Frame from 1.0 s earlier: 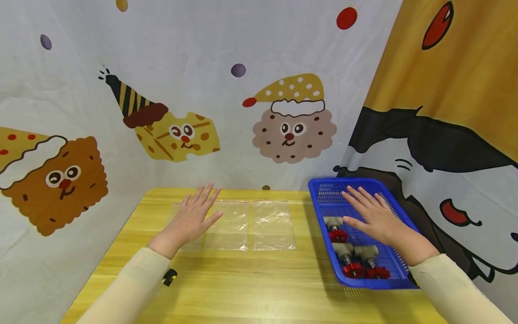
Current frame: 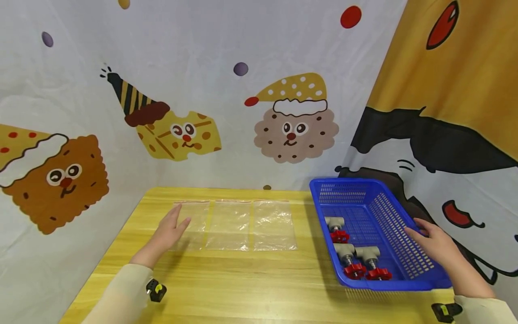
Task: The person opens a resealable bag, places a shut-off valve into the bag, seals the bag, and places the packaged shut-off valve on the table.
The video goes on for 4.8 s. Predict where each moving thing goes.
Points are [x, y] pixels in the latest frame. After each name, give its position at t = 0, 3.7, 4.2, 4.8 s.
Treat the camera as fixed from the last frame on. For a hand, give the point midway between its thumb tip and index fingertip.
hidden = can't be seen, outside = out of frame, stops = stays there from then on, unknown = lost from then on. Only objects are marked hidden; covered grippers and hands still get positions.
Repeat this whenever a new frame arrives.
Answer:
clear resealable plastic bag: [188, 225] [207, 217] [219, 225] [235, 232]
left hand: [185, 211] [197, 197] [210, 199] [232, 206]
right hand: [416, 223] [427, 239] unknown

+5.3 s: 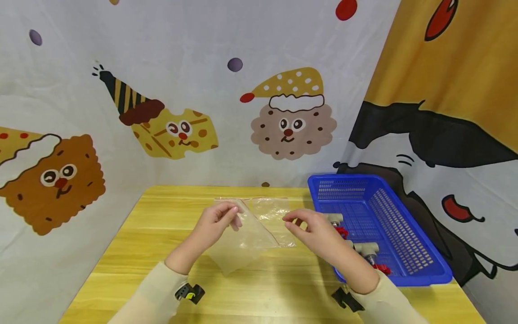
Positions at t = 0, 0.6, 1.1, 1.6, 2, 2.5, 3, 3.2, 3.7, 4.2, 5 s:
clear resealable plastic bag: [240, 238] [243, 240] [244, 240] [245, 243] [256, 242] [257, 245] [258, 245] [261, 241] [261, 240] [259, 237] [255, 235]
left hand: [241, 212] [244, 214] [246, 216] [247, 217] [253, 227] [259, 234] [252, 241] [246, 239] [251, 234] [250, 225] [249, 225]
right hand: [286, 223] [265, 226] [264, 230] [266, 232] [262, 232] [259, 235] [261, 237] [271, 233] [269, 236] [269, 236] [265, 228]

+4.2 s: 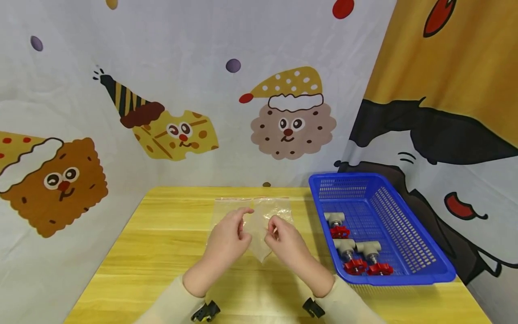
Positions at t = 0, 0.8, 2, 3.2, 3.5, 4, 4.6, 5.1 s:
clear resealable plastic bag: [259, 237] [255, 235] [260, 241] [255, 235] [252, 229] [248, 227] [247, 237] [248, 236]
left hand: [250, 225] [249, 225] [224, 216] [223, 221] [225, 222] [223, 209] [250, 212] [245, 211]
right hand: [269, 236] [265, 228] [276, 224] [279, 215] [276, 213] [274, 213] [265, 228] [261, 240]

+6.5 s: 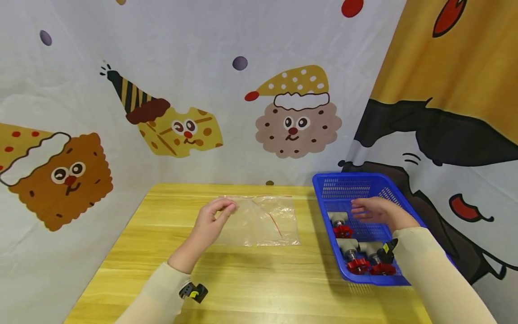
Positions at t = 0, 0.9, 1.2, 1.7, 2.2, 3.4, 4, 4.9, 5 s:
gray shut-off valve with red handwheel: [341, 225] [341, 225] [341, 225] [341, 225] [341, 223] [353, 195] [343, 190] [312, 201] [310, 202]
right hand: [355, 205] [352, 220] [346, 220] [345, 221] [343, 221] [358, 194] [351, 185] [321, 199] [319, 200]

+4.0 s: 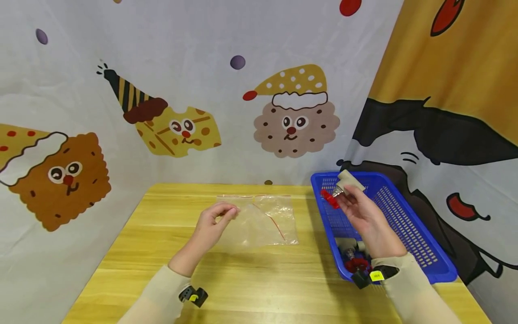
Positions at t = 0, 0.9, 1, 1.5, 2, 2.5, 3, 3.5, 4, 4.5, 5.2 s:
clear resealable plastic bag: [249, 230] [249, 231] [249, 231] [251, 231] [253, 232] [252, 232] [250, 234] [247, 237] [241, 236] stops
gray shut-off valve with red handwheel: [341, 189] [311, 201] [308, 202] [293, 212] [286, 214] [284, 210] [278, 218] [273, 220] [273, 218] [271, 224] [265, 227]
left hand: [238, 212] [239, 211] [239, 211] [241, 210] [243, 213] [246, 216] [246, 215] [249, 216] [248, 216] [251, 218] [251, 219]
right hand: [349, 185] [319, 199] [317, 200] [303, 208] [294, 209] [293, 205] [288, 211] [284, 215] [282, 216] [278, 222] [275, 228]

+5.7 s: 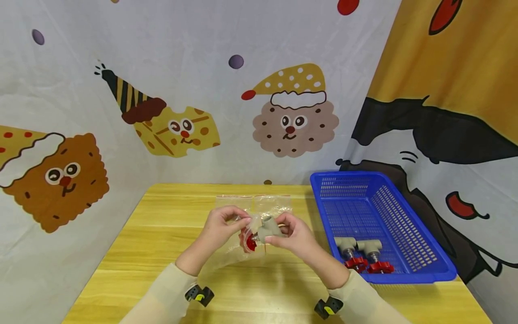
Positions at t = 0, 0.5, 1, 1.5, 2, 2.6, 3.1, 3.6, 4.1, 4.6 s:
right hand: [270, 234] [272, 228] [269, 229] [268, 228] [260, 233] [264, 226] [260, 228] [265, 228] [268, 226] [261, 225]

